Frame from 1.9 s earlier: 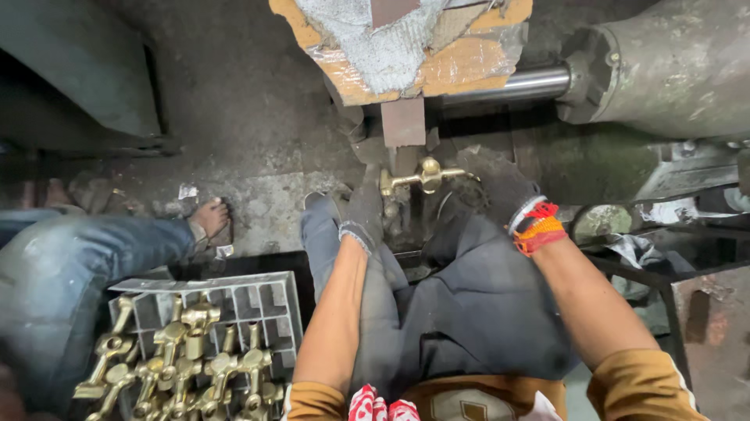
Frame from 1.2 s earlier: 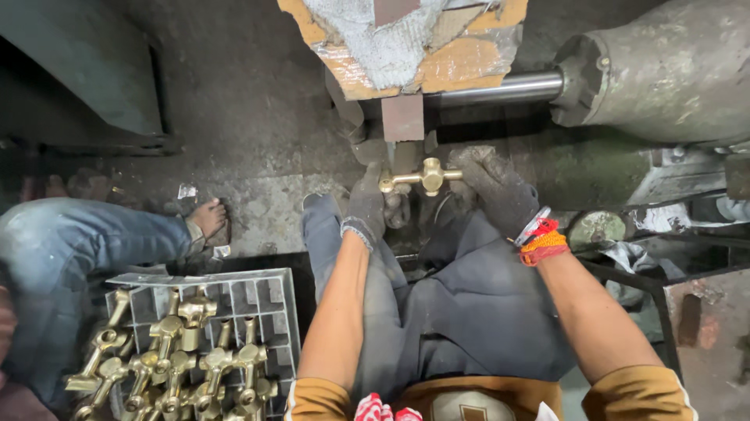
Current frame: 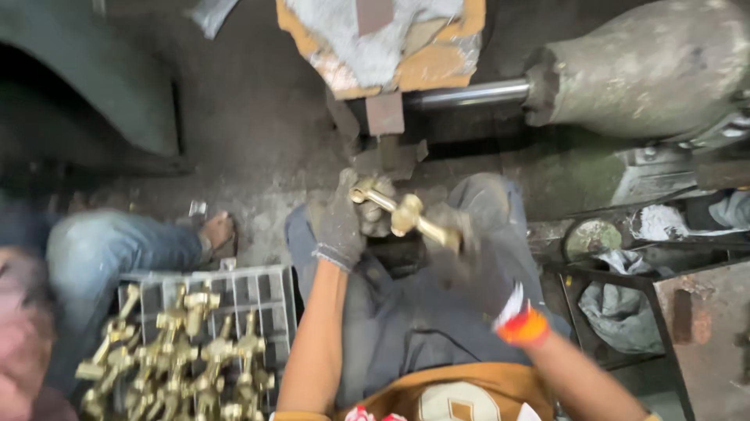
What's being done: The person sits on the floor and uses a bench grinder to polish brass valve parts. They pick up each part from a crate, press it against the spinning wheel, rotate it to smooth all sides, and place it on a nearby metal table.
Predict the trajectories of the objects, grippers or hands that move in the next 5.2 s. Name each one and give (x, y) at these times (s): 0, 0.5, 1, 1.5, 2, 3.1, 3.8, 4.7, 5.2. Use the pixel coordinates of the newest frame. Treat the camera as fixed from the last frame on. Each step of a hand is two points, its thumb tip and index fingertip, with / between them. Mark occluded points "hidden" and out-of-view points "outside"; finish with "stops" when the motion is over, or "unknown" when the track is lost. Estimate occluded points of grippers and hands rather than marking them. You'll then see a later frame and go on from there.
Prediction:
brass valve body: (405, 215) (449, 315) (456, 312) (433, 291) (437, 304) (427, 314) (429, 311) (440, 318) (441, 287)
left hand: (348, 168)/(385, 185) (422, 208)/(442, 208) (422, 210)/(451, 215) (408, 223)/(405, 196) (404, 211)/(423, 207) (405, 221)/(428, 225) (405, 224)/(420, 215) (425, 246)/(433, 229) (401, 230)/(414, 220)
right hand: (435, 250)/(438, 225) (418, 388)/(450, 346) (424, 391)/(453, 355) (444, 371)/(460, 314) (472, 359)/(420, 373) (421, 405)/(415, 388) (419, 393)/(406, 364) (438, 398)/(422, 363) (448, 353)/(457, 308)

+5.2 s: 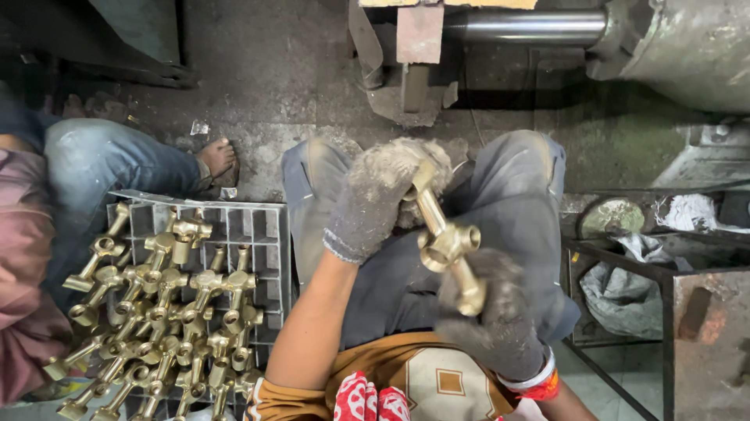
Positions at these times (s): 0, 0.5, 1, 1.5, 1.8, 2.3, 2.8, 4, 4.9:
brass valve body: (448, 246) (430, 122) (431, 117) (431, 114) (428, 115) (433, 128) (449, 266) (378, 237) hidden
left hand: (411, 177)/(428, 166) (361, 149)/(369, 116) (374, 147)/(375, 117) (375, 119)/(381, 117) (373, 111)/(384, 125) (376, 110)/(384, 121) (422, 163)/(466, 155) (335, 218)/(340, 214) unknown
right hand: (445, 316)/(462, 271) (458, 126)/(457, 103) (452, 116)/(451, 100) (455, 115)/(447, 106) (455, 109)/(454, 118) (454, 145)/(457, 128) (406, 336)/(451, 292) (432, 280)/(429, 243) (530, 244)/(552, 220)

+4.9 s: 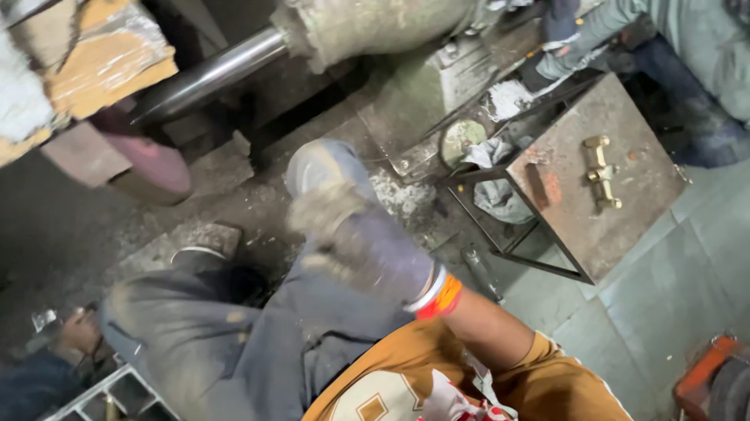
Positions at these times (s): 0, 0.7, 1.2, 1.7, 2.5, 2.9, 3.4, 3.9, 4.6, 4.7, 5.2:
brass valve body: (601, 172) (601, 172) (601, 172) (601, 172) (601, 172) (601, 172) (588, 184) (478, 141) (80, 236) (72, 231) (118, 189)
reddish-brown brick piece: (543, 185) (507, 154) (217, 223) (224, 213) (227, 214) (517, 174) (525, 185) stops
right hand: (315, 258)/(308, 232) (498, 148)/(510, 155) (197, 222)/(197, 221) (205, 214)/(209, 215) (221, 231)/(202, 191) (506, 172)/(529, 155) (572, 204)/(582, 205) (464, 196)/(455, 180) (234, 253)/(220, 228) (219, 257)/(207, 231) (163, 238)/(163, 236)

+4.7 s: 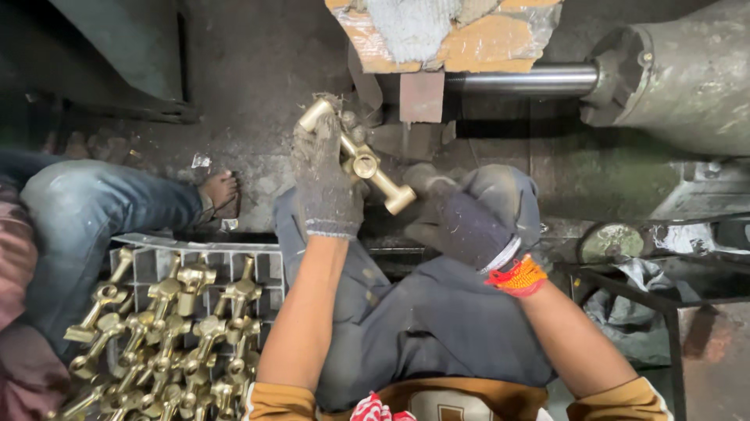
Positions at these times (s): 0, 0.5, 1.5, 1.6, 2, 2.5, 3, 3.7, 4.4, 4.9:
brass valve body: (363, 164) (379, 135) (381, 139) (379, 139) (359, 153) (381, 132) (378, 129) (358, 166) (496, 206) (439, 156)
left hand: (331, 124)/(332, 111) (368, 97)/(369, 87) (367, 111)/(366, 108) (366, 114)/(367, 114) (341, 132)/(336, 114) (374, 104)/(372, 90) (363, 113)/(363, 104) (338, 128)/(341, 115) (453, 260)/(434, 224) (442, 183)/(432, 186)
right hand: (417, 234)/(419, 205) (384, 191)/(382, 188) (386, 180)/(376, 181) (385, 190)/(376, 189) (392, 206)/(401, 177) (386, 193)/(384, 193) (382, 175)/(377, 178) (396, 227)/(388, 215) (486, 214)/(479, 210) (444, 137)/(441, 127)

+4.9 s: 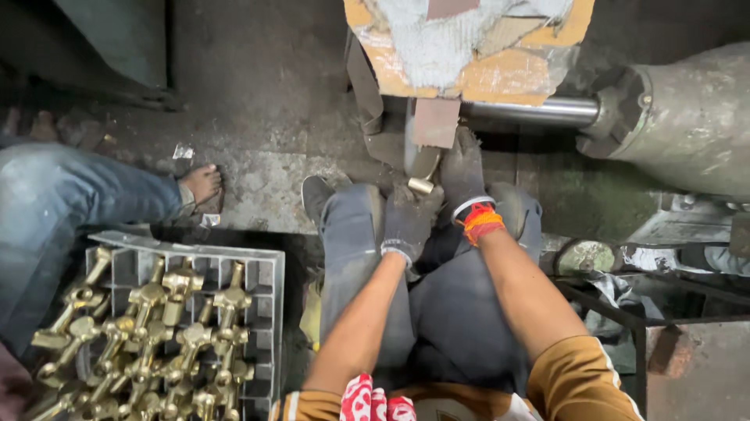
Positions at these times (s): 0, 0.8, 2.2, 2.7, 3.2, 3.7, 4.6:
brass valve body: (437, 161) (421, 166) (435, 150) (429, 161) (478, 166) (478, 235) (446, 177)
left hand: (440, 190)/(429, 192) (435, 172)/(435, 181) (439, 181)/(429, 184) (434, 178)/(427, 187) (443, 188)/(441, 199) (415, 194)/(424, 197) (390, 149)/(409, 174)
right hand: (443, 142)/(440, 132) (437, 141)/(435, 131) (444, 137)/(438, 119) (427, 167)/(433, 151) (465, 174)/(464, 163) (511, 260)/(521, 244) (468, 184)/(468, 175)

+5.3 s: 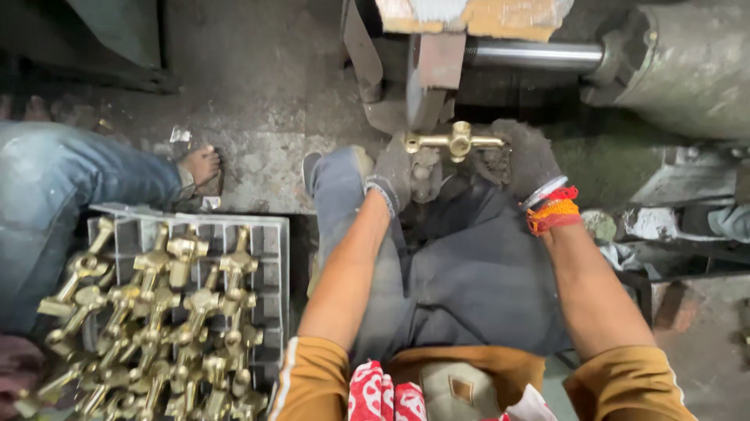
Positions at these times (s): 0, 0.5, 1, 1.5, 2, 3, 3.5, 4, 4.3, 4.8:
brass valve body: (459, 141) (464, 185) (444, 145) (449, 138) (439, 144) (505, 185) (455, 163) (431, 140) (452, 141) (469, 139)
reddish-brown brick piece: (675, 306) (675, 306) (675, 306) (675, 306) (675, 306) (675, 306) (702, 289) (574, 173) (428, 140) (458, 152)
left hand: (404, 127)/(424, 141) (403, 143)/(415, 161) (393, 119)/(409, 144) (396, 122)/(413, 144) (394, 116)/(410, 136) (443, 134)/(462, 166) (400, 134)/(410, 148) (382, 118)/(398, 138) (382, 132)/(403, 134) (396, 127)/(412, 149)
right hand: (488, 156)/(492, 133) (502, 198)/(502, 184) (475, 140)/(474, 144) (473, 152)/(479, 131) (468, 152)/(471, 147) (547, 221)/(563, 194) (688, 268)/(700, 280) (555, 184)/(558, 161) (407, 166)/(414, 133) (433, 158)/(482, 118)

